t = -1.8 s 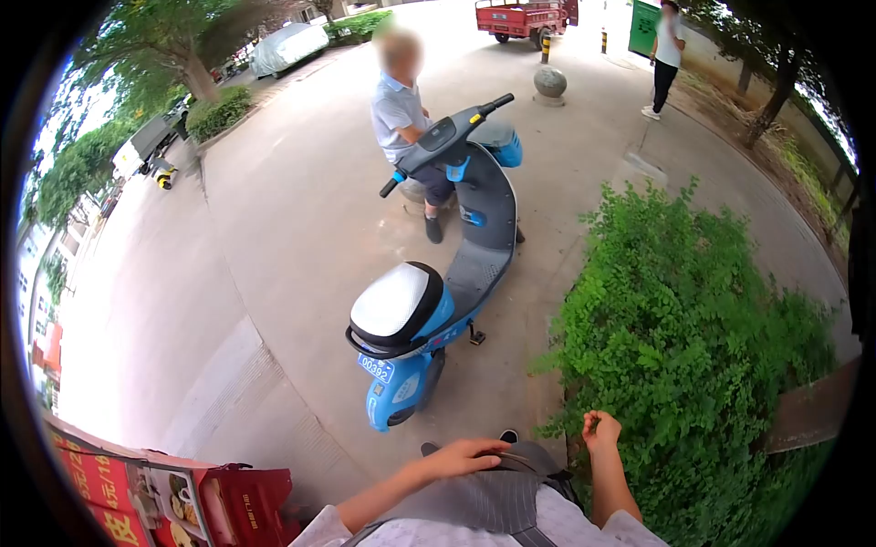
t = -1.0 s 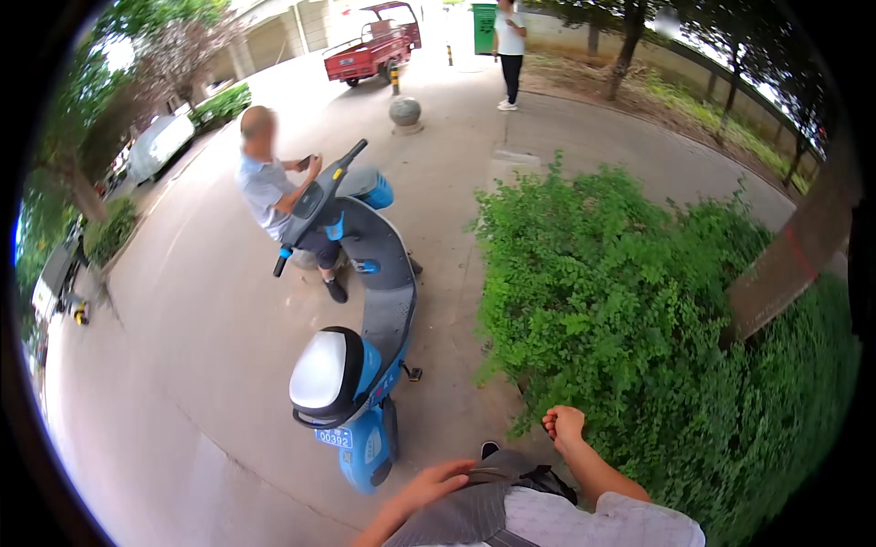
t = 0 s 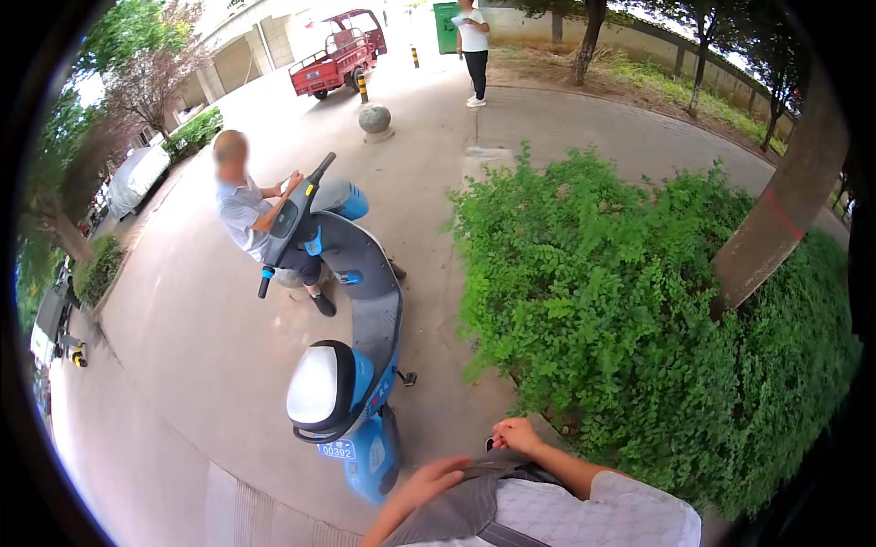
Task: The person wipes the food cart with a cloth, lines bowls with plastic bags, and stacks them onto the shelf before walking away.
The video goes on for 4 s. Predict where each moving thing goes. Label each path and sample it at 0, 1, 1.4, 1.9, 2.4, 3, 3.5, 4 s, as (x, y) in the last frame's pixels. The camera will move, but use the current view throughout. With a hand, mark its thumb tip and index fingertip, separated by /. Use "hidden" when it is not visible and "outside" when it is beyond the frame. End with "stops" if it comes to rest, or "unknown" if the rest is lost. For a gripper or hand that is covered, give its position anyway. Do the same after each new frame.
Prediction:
left hand: (460, 475)/(465, 462) (470, 463)/(474, 449) (468, 471)/(472, 457) (470, 465)/(474, 449) (477, 461)/(482, 446) (494, 461)/(499, 447) (505, 473)/(507, 459) (488, 496)/(493, 481)
right hand: (498, 429)/(491, 430) (493, 421)/(490, 424) (491, 427)/(490, 434) (494, 419)/(490, 422) (495, 421)/(499, 428) (506, 423)/(508, 432) (510, 438)/(505, 442) (499, 453)/(502, 459)

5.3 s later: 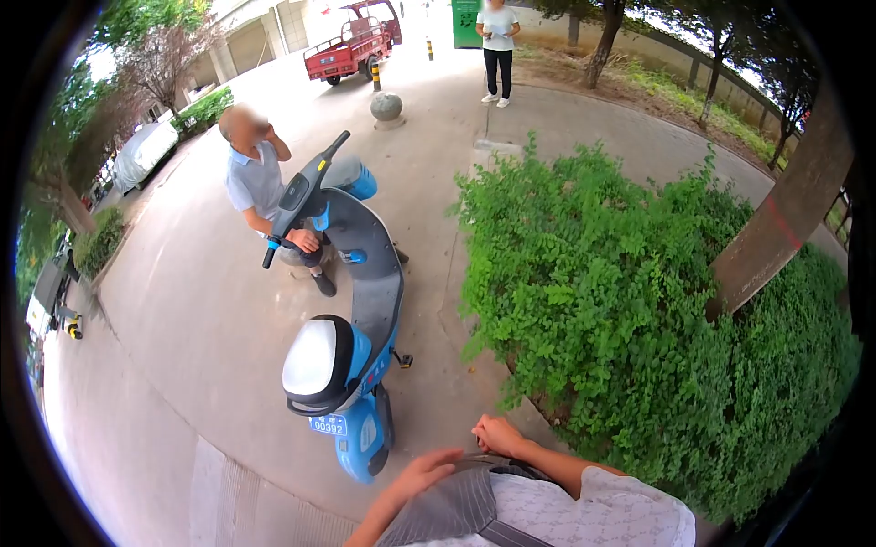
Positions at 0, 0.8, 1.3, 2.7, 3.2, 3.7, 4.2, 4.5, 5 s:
left hand: (452, 469)/(459, 453) (472, 450)/(478, 437) unknown
right hand: (474, 429)/(478, 432) (485, 418)/(493, 426) (489, 419)/(492, 426) (484, 423)/(491, 430) (484, 428)/(493, 429) (483, 428)/(490, 428) (476, 428)/(486, 429) stops

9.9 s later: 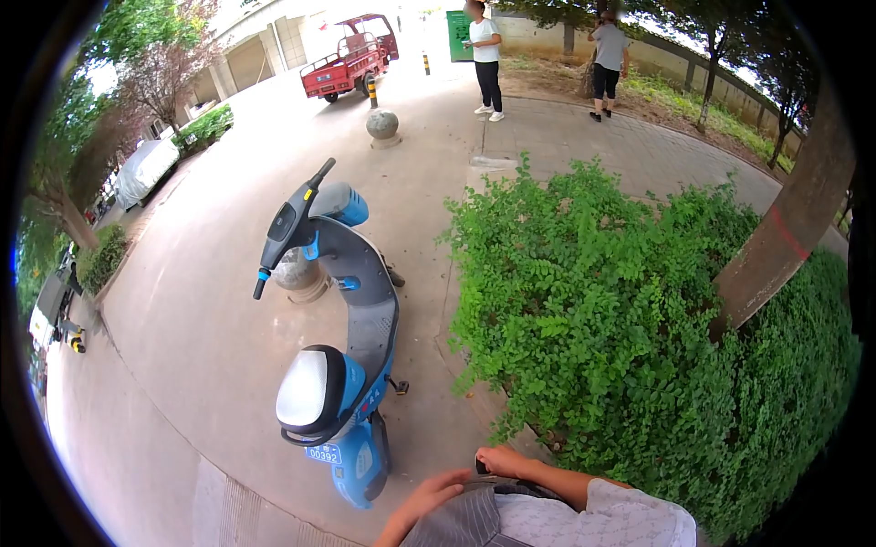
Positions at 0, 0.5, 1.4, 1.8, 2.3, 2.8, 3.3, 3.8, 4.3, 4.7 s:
right hand: (481, 462)/(480, 460) (481, 462)/(484, 458) (454, 459)/(456, 459) (462, 453)/(462, 454) (485, 454)/(485, 454) (573, 402)/(567, 402) (570, 407)/(563, 406) (481, 482)/(483, 496) outside outside

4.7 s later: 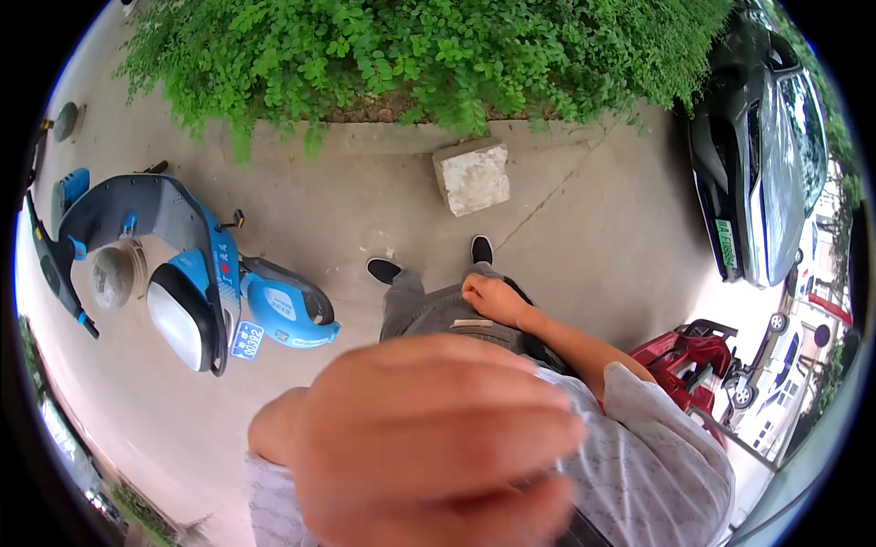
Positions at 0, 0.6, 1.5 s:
left hand: (519, 484)/(558, 484) (681, 249)/(682, 231) (656, 186)/(647, 192)
right hand: (465, 294)/(468, 291) (595, 227)/(593, 226) (620, 153)/(618, 151)

